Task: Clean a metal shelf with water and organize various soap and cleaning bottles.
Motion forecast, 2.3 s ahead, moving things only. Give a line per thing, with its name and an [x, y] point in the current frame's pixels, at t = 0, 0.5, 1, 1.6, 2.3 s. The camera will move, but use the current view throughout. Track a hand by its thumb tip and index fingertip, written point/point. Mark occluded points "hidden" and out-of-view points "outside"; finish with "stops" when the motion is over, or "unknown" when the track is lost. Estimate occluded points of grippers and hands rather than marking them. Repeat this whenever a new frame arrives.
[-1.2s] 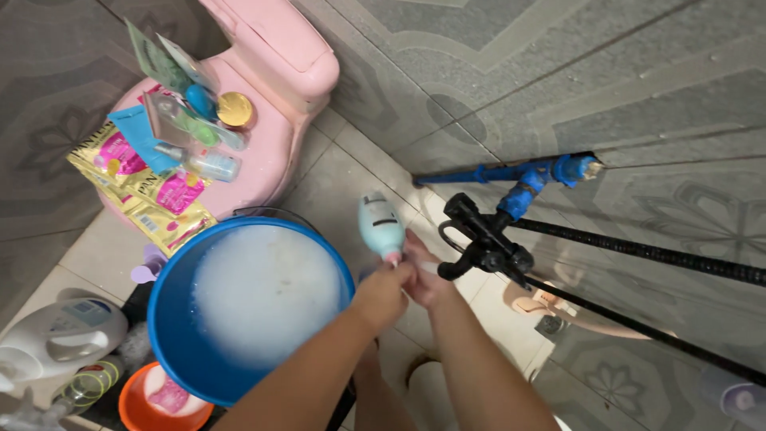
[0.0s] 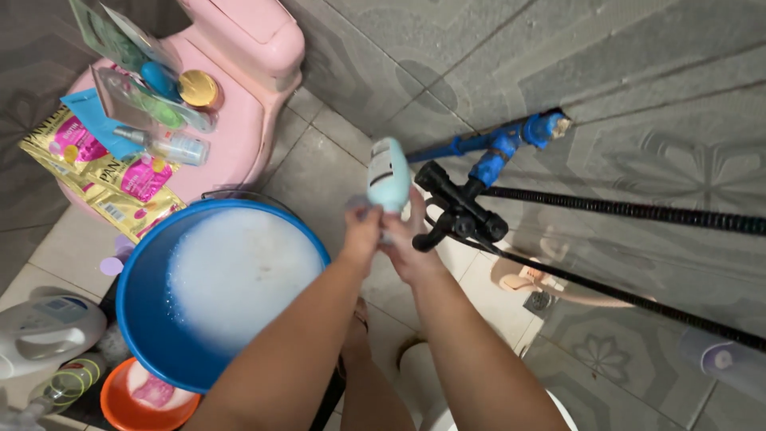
light blue pump bottle: [388, 177] [403, 220] [415, 259] [451, 335] [355, 424]
blue-gray scrubbing cloth: [360, 211] [353, 238] [369, 255] [418, 347] hidden
left hand: [378, 208]/[369, 209] [397, 229]/[397, 226] [412, 255]/[416, 264] [481, 360]/[462, 347] outside
right hand: [381, 214]/[401, 190] [409, 233]/[397, 226] [433, 274]/[435, 264] [434, 279]/[455, 244] outside/[367, 334]

